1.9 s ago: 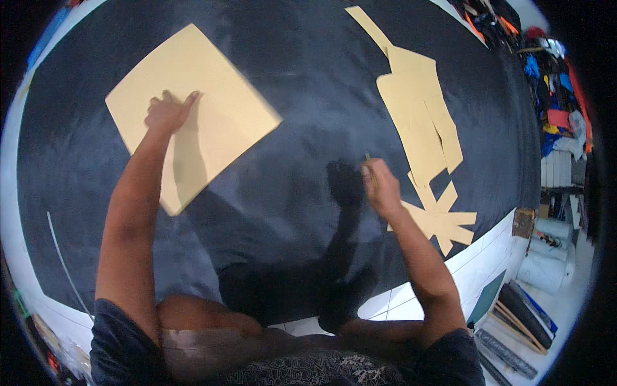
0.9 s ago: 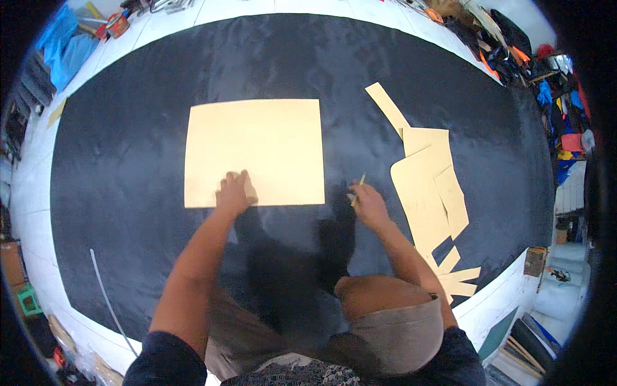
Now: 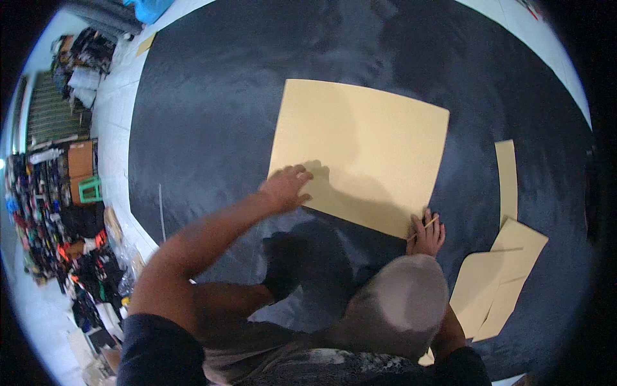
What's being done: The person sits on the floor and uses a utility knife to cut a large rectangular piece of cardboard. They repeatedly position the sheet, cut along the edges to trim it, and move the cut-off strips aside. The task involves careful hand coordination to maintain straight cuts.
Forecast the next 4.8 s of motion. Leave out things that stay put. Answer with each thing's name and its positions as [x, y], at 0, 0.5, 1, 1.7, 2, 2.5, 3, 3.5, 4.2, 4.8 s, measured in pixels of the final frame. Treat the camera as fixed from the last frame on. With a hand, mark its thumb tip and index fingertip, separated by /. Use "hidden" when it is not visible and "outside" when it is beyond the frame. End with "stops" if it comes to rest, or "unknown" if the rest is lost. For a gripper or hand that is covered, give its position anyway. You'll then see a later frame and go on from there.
large rectangular tan cardboard sheet: [359, 152] [364, 148] [365, 143] [358, 141] [368, 137] [364, 141] [368, 137] [366, 140] stops
thin yellow pencil-like tool: [423, 228] [436, 221] [438, 226] [436, 224] [436, 223] [445, 224] [444, 222] [443, 221] [450, 225] [453, 224]
left hand: [308, 196]/[308, 174] [281, 173]/[285, 142] [282, 167]/[292, 133] [278, 169]/[289, 131] unknown
right hand: [413, 228]/[416, 217] [427, 228]/[429, 214] [430, 229]/[433, 212] [430, 226]/[433, 211] [427, 226]/[432, 211] [430, 223]/[443, 213] unknown

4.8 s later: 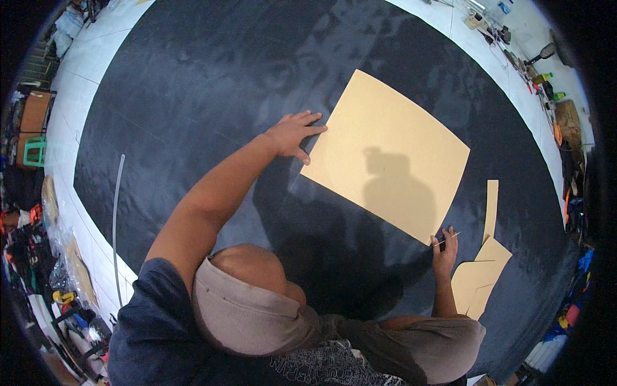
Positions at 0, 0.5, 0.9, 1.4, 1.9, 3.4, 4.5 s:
thin yellow pencil-like tool: [446, 238] [444, 239] [445, 241] [442, 236] [442, 237] [437, 123] [394, 92]
left hand: [303, 164]/[325, 128] [303, 165]/[324, 127] [301, 162]/[323, 126] [293, 160]/[321, 121] [330, 149]/[333, 120] [355, 133]/[365, 95] [356, 135]/[367, 98]
right hand: [433, 239]/[445, 230] [433, 239]/[443, 230] [432, 240]/[442, 232] [428, 236]/[440, 228] [428, 237]/[439, 229] [439, 126]/[435, 123] [393, 89]/[392, 88]

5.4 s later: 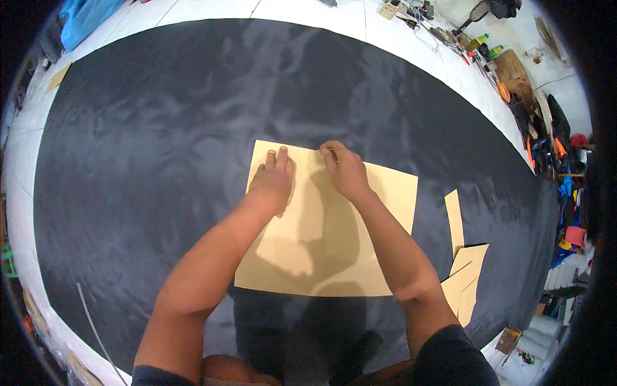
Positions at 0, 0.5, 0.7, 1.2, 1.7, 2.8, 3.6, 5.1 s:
thin yellow pencil-like tool: [328, 150] [357, 157] [391, 168] [389, 165] [376, 162] [418, 173] [417, 175] [412, 203]
left hand: [276, 212]/[291, 159] [273, 213]/[307, 165] [276, 208]/[310, 164] [327, 210]/[330, 169] [321, 209]/[331, 168] [360, 222]/[369, 176] [374, 218]/[392, 186] [383, 228]/[402, 179]
right hand: [330, 152]/[329, 148] [356, 160]/[355, 157] [384, 165]/[384, 162] [386, 167]/[384, 164] [379, 163]/[375, 161] [413, 172]/[410, 169] [418, 175]/[415, 173] [409, 218]/[410, 210]

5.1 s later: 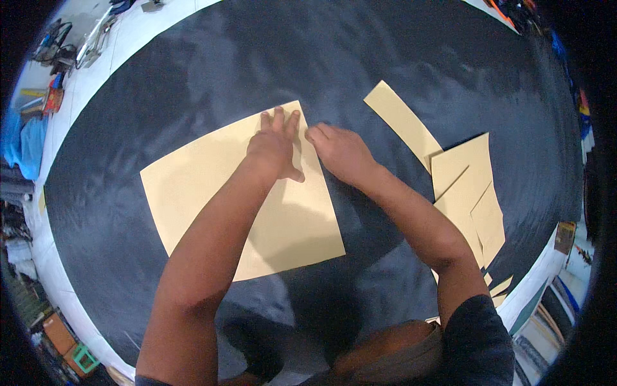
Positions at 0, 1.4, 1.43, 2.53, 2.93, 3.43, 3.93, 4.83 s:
large rectangular tan cardboard sheet: [243, 191] [243, 191] [243, 191] [243, 191] [243, 191] [190, 189] [225, 122] [228, 122]
thin yellow pencil-like tool: [311, 134] [336, 233] [336, 234] [302, 121] [344, 235] [368, 188] [369, 192] [386, 142]
left hand: [295, 179]/[292, 111] [287, 175]/[288, 105] [287, 175]/[288, 105] [289, 180]/[288, 108] [290, 178]/[288, 108] [200, 165]/[170, 150] [175, 133]/[168, 151] [198, 205]/[190, 185]
right hand: [317, 153]/[314, 143] [344, 246]/[338, 238] [345, 248]/[339, 240] [311, 142]/[302, 132] [352, 238]/[346, 230] [362, 193]/[363, 183] [363, 196]/[364, 187] [380, 148]/[378, 138]

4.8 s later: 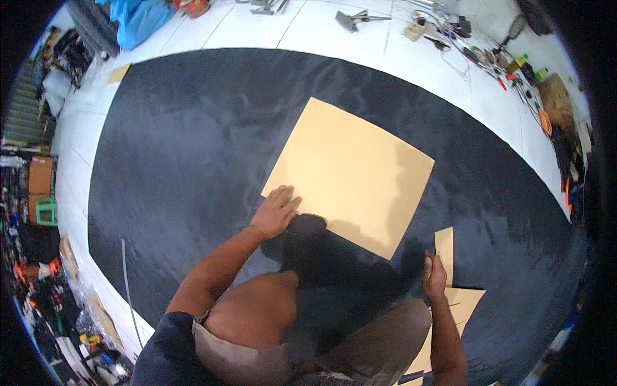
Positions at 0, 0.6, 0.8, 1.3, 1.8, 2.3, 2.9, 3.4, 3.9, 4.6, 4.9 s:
large rectangular tan cardboard sheet: [352, 176] [351, 131] [350, 133] [352, 135] [352, 137] [350, 137] [351, 133] [361, 135] [353, 134] stops
thin yellow pencil-like tool: [428, 261] [410, 187] [425, 193] [422, 201] [424, 203] [428, 205] [430, 203] [432, 201] [428, 204] stops
left hand: [294, 214]/[299, 196] [309, 172]/[304, 152] [303, 173]/[300, 151] [300, 173]/[296, 152] [302, 174]/[295, 152] [312, 175]/[300, 154] [316, 172]/[302, 152] unknown
right hand: [422, 262]/[425, 255] [396, 195]/[404, 179] [412, 193]/[417, 180] [403, 200]/[415, 187] [405, 203]/[416, 189] [411, 204]/[422, 189] unknown

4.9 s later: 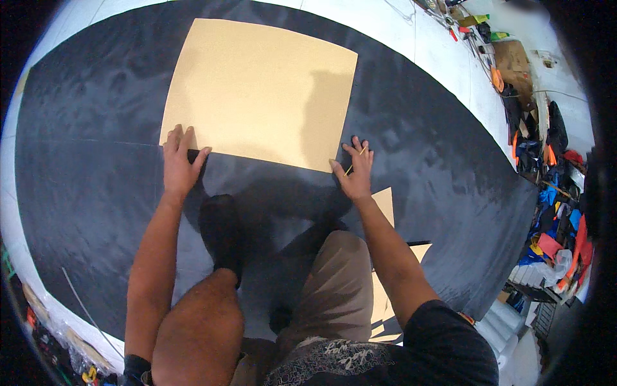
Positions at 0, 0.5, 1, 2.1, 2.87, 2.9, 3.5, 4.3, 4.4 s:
thin yellow pencil-like tool: [356, 160] [357, 161] [356, 162] [220, 12] [220, 20] [224, 21] [253, 25] [331, 44] [316, 42]
left hand: [206, 150]/[189, 128] [207, 149]/[189, 128] [210, 151]/[197, 114] [212, 148]/[207, 121] [213, 149]/[207, 120] [212, 149]/[207, 121] [216, 158]/[203, 122] [211, 161]/[199, 122] [209, 163]/[197, 123]

